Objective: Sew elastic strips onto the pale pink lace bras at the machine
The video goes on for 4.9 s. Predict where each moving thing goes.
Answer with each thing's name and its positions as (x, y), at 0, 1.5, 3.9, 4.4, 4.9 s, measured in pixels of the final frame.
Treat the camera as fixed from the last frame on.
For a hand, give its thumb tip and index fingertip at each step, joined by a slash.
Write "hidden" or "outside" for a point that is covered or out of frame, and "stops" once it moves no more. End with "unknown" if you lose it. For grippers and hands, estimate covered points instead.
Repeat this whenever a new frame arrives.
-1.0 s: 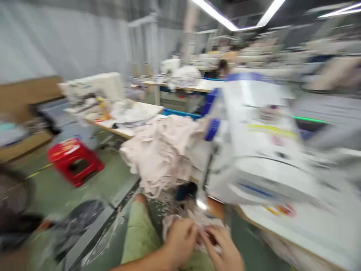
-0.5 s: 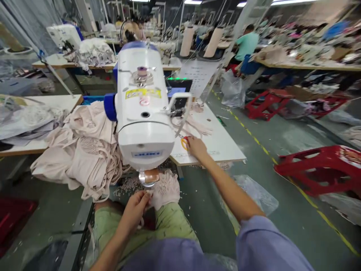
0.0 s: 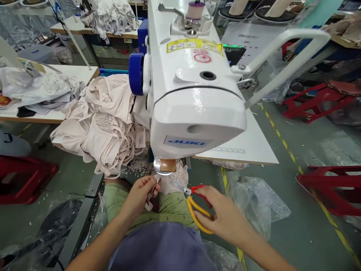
red and yellow scissors: (195, 203) (183, 199) hidden hidden (210, 122)
pale pink lace bra: (171, 181) (167, 182) (159, 175) stops
left hand: (158, 179)/(156, 186) (155, 179)/(151, 189) (165, 184)/(163, 165) (164, 185)/(162, 165) (161, 184)/(162, 163)
right hand: (199, 206)/(195, 191) (185, 203)/(181, 193) unknown

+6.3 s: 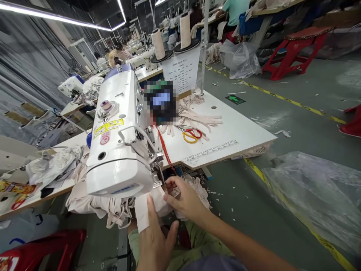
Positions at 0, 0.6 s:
pale pink lace bra: (157, 203) (191, 219)
left hand: (170, 221)/(149, 198) (178, 245)/(176, 223)
right hand: (163, 194)/(166, 185) (182, 211)/(186, 219)

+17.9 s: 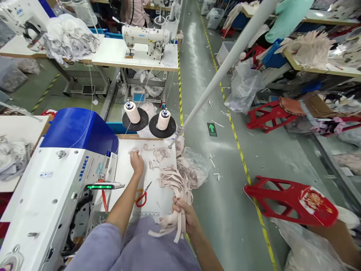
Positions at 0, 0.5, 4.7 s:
bundle of pink elastic strips: (175, 198) (186, 220) hidden
left hand: (143, 154)/(140, 150) (164, 168)/(163, 159) (183, 258)/(181, 259)
right hand: (177, 201)/(175, 202) (189, 221)/(184, 220) (188, 264)/(184, 260)

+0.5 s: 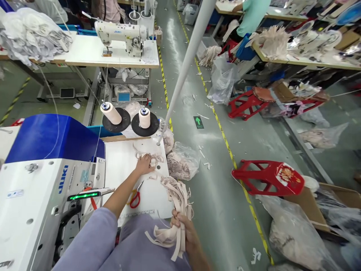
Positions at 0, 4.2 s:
left hand: (154, 166)/(152, 157) (183, 249)/(182, 250)
right hand: (178, 215)/(175, 215) (188, 254)/(184, 251)

